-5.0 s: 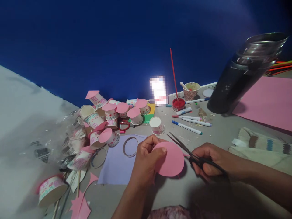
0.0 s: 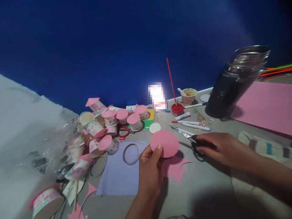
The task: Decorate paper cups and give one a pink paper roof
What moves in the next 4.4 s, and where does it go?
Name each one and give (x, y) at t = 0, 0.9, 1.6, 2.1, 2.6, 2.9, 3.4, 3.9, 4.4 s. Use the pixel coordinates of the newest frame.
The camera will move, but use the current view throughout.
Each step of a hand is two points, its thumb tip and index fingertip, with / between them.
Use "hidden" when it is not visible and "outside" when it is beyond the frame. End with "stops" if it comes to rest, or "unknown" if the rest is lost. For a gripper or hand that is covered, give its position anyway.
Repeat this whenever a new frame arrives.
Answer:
pink paper circle: (165, 144) (171, 148) (182, 155) (183, 155) (184, 156) (185, 160) (188, 163) stops
black-handled scissors: (191, 138) (196, 145) (191, 141) stops
left hand: (164, 144)/(165, 144) (169, 148)/(169, 141) (189, 159)/(185, 154) (186, 154)/(184, 157) (182, 154)/(184, 160) (183, 157)/(185, 164) (186, 159)/(184, 167) (187, 162)/(184, 168) (187, 159)/(185, 167)
right hand: (198, 147)/(195, 145) (195, 150)/(189, 139) (189, 154)/(193, 158) (188, 152)/(187, 152) (188, 155)/(189, 157) (185, 160)/(190, 163) (188, 164)/(191, 167) (190, 163)/(194, 167) (187, 161)/(196, 168)

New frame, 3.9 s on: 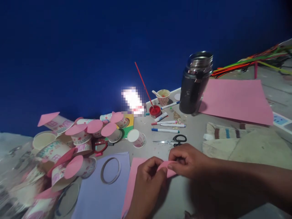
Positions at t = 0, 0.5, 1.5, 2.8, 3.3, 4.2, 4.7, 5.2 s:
pink paper circle: (167, 168) (168, 168) (169, 167) (170, 163) (168, 159) (167, 163) (144, 151) (133, 153)
left hand: (167, 168)/(165, 174) (166, 164)/(165, 173) (172, 175)/(172, 176) (171, 172)/(170, 179) (166, 166)/(164, 172) (168, 165)/(166, 164) (144, 153)/(144, 154) (131, 155)/(133, 153)
right hand: (170, 167)/(175, 170) (167, 165)/(176, 170) (169, 163)/(175, 167) (177, 172)/(168, 163) (173, 164)/(168, 158) (169, 157)/(165, 150) (181, 140)/(182, 140) (176, 151)/(178, 151)

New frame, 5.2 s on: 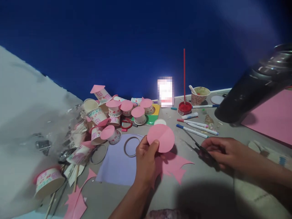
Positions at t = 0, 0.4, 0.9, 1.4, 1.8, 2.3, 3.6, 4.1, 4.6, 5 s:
pink paper circle: (161, 138) (158, 137) (165, 140) (166, 141) (168, 142) (168, 143) (167, 142) (167, 145) stops
black-handled scissors: (200, 148) (192, 155) (191, 164) (191, 165) (192, 165) (192, 166) (191, 165) (190, 164) (191, 165) (193, 166)
left hand: (159, 139)/(159, 138) (156, 138)/(156, 136) (163, 141)/(162, 141) (162, 142)/(163, 141) (164, 143)/(164, 143) (165, 144)/(163, 148) (166, 144)/(167, 140) (167, 142)/(167, 140) (169, 142)/(169, 143) (170, 145)/(169, 143)
right hand: (203, 153)/(202, 154) (200, 177)/(198, 170) (195, 182)/(198, 179) (193, 181)/(200, 182) (190, 180)/(200, 183) (191, 179)/(201, 183) (191, 181)/(203, 181) (191, 181)/(199, 179) (192, 179)/(200, 181) (196, 180)/(204, 184)

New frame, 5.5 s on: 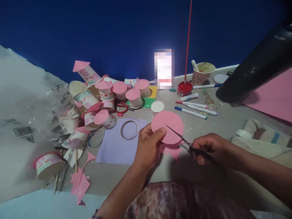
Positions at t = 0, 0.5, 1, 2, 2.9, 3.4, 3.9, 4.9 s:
pink paper circle: (167, 127) (165, 126) (161, 121) (166, 129) (192, 142) (184, 136) (188, 143) (186, 131)
black-handled scissors: (189, 145) (191, 146) (201, 125) (203, 131) (209, 124) stops
left hand: (168, 128)/(167, 126) (166, 127)/(165, 127) (161, 122)/(160, 127) (176, 130)/(171, 130) (180, 125)/(190, 132) (182, 134)/(176, 134) (189, 138)/(184, 136) (184, 139)/(181, 145)
right hand: (192, 161)/(198, 162) (200, 170)/(199, 165) (203, 135)/(211, 133) (212, 138)/(214, 134) (204, 142)/(203, 142) (193, 142)/(192, 136) (192, 140)/(193, 140) (194, 135)/(196, 133)

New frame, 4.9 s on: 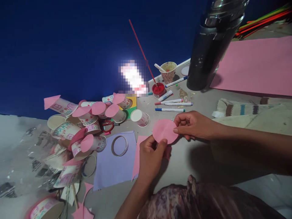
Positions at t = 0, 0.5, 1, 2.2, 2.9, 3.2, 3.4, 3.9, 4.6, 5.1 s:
pink paper circle: (166, 131) (165, 131) (168, 138) (166, 148) (166, 147) (170, 149) (170, 150) stops
left hand: (166, 139)/(166, 146) (170, 137)/(168, 141) (169, 141)/(161, 130) (167, 138)/(167, 142) (167, 138)/(167, 141) (170, 141)/(170, 142) (171, 142)/(170, 147) (171, 141)/(169, 148) (171, 142)/(170, 146) (173, 143)/(172, 146)
right hand: (172, 133)/(176, 130) (171, 136)/(172, 131) (176, 139)/(173, 136) (172, 144)/(175, 142) (170, 141)/(172, 141) (173, 140)/(176, 143) (174, 142)/(177, 144) stops

